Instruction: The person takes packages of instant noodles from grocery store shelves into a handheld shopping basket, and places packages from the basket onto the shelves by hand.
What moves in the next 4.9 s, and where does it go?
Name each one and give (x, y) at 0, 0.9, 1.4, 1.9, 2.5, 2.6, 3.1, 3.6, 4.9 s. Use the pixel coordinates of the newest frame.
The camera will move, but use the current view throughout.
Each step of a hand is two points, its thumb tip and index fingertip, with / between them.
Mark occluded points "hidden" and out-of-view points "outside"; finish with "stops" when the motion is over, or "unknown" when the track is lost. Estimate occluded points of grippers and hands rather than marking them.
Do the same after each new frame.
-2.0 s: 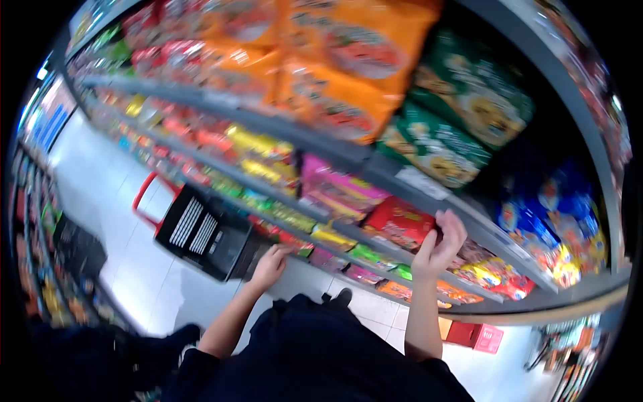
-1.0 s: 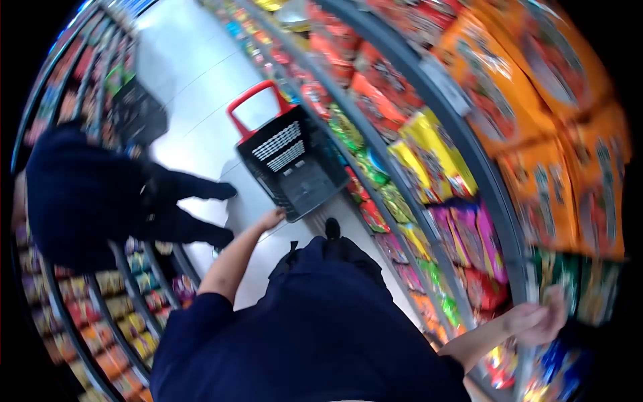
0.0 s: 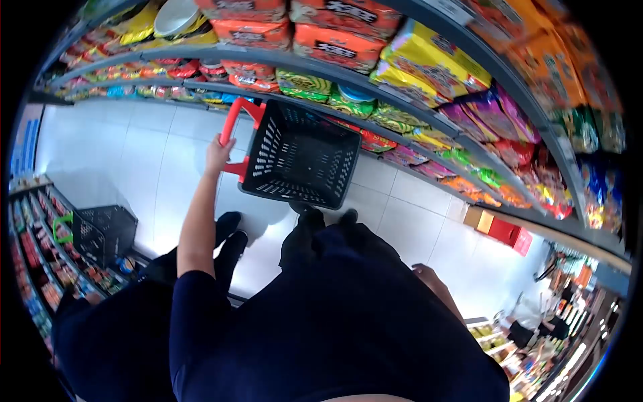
black shopping basket with red handle: (299, 155) (439, 227) (462, 240) (470, 261) (486, 259) (487, 257) (492, 243) (486, 245) (442, 217)
left hand: (235, 140)/(226, 139) (430, 255)/(436, 250) (464, 258)/(466, 253) (470, 301)/(468, 295) (492, 308)/(493, 301) (494, 307)/(495, 299) (515, 292)/(516, 280) (519, 278)/(519, 269) (492, 254)/(490, 249)
right hand: (413, 269)/(414, 264) (428, 251)/(433, 244) (461, 272)/(462, 271) (470, 307)/(473, 305) (502, 304)/(502, 302) (508, 301)/(508, 299) (523, 277)/(522, 278) (525, 260)/(525, 259) (516, 254)/(514, 251)

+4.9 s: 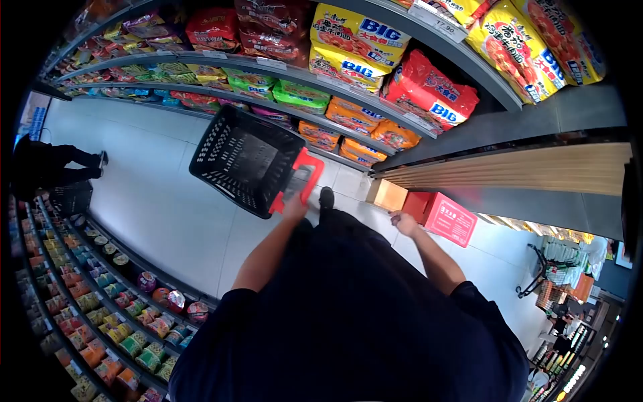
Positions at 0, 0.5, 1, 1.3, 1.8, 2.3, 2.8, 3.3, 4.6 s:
black shopping basket with red handle: (249, 161) (256, 154) (245, 160) (234, 170) (231, 178) (227, 182) (224, 182) (215, 184) (209, 181)
left hand: (305, 204)/(301, 195) (300, 215)/(296, 210) (270, 227)/(262, 229) (250, 243)/(245, 245) (249, 255)/(246, 258) (248, 255)/(246, 260) (245, 253)/(244, 257) (237, 254)/(237, 256) (236, 255)/(235, 256)
right hand: (395, 221)/(392, 217) (380, 197)/(378, 195) (449, 106)/(448, 97) (449, 96)/(455, 80) (449, 106)/(458, 89) (397, 51)/(416, 45) (389, 17)/(400, 21) unknown

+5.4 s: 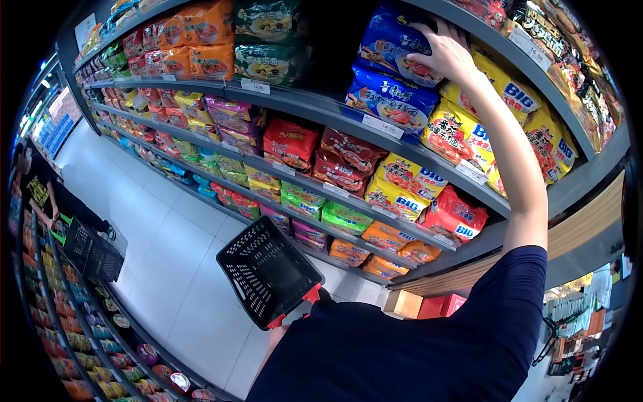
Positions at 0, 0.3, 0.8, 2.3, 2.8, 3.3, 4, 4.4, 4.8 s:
black shopping basket with red handle: (268, 271) (269, 270) (273, 272) (293, 285) (286, 272) (282, 271) stops
blue instant noodle multipack: (398, 46) (399, 47) (392, 53) (291, 271) stops
yellow BIG instant noodle multipack: (496, 88) (496, 88) (496, 88) (496, 88) (496, 88) (489, 92) (500, 146) (363, 246) (275, 264)
left hand: (292, 330)/(290, 331) (297, 328)/(296, 329) (304, 331)/(299, 330) (343, 324)/(343, 323) (332, 317)/(335, 310) (330, 301)/(329, 298) (485, 178)/(462, 115) (334, 267)/(318, 242) (264, 279)/(260, 282)
right hand: (412, 51)/(418, 17) (406, 55)/(422, 14) (400, 65)/(407, 43) (298, 280)/(298, 279) (395, 174)/(390, 165) (524, 105)/(533, 95) (520, 193)/(524, 184) (394, 265)/(400, 256) (285, 246)/(285, 242)

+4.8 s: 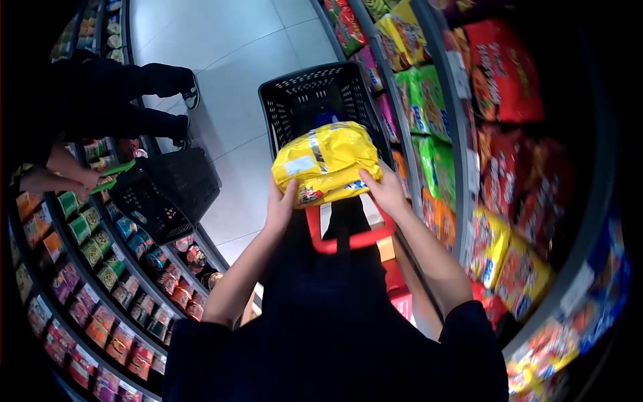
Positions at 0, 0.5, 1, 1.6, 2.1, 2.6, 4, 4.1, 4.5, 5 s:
black shopping basket with red handle: (320, 121) (320, 121) (320, 121) (320, 121) (320, 121) (324, 122) (323, 118) (323, 118) (324, 115) (325, 106)
blue instant noodle multipack: (327, 119) (327, 119) (333, 130) (340, 125) stops
yellow BIG instant noodle multipack: (327, 163) (320, 94) (330, 94) stops
red BIG instant noodle multipack: (488, 301) (488, 301) (488, 301) (488, 301) (488, 301) (488, 301) (485, 300) (484, 298) (482, 303) (489, 328)
left hand: (295, 179)/(287, 170) (298, 96)/(299, 96) (316, 125)/(309, 123) (334, 132)/(324, 127) (337, 224)/(345, 214) (335, 243)/(334, 233) (336, 236)/(333, 229) (339, 237)/(337, 230) (336, 232)/(335, 224) (334, 216)/(330, 206)
right hand: (361, 172)/(366, 159) (338, 95)/(339, 93) (341, 127)/(352, 123) (334, 143)/(338, 135) (399, 221)/(398, 213) (405, 299)/(410, 293) (489, 310)/(490, 310) (489, 308)/(490, 308) (489, 310)/(489, 310) (432, 266)/(443, 259)

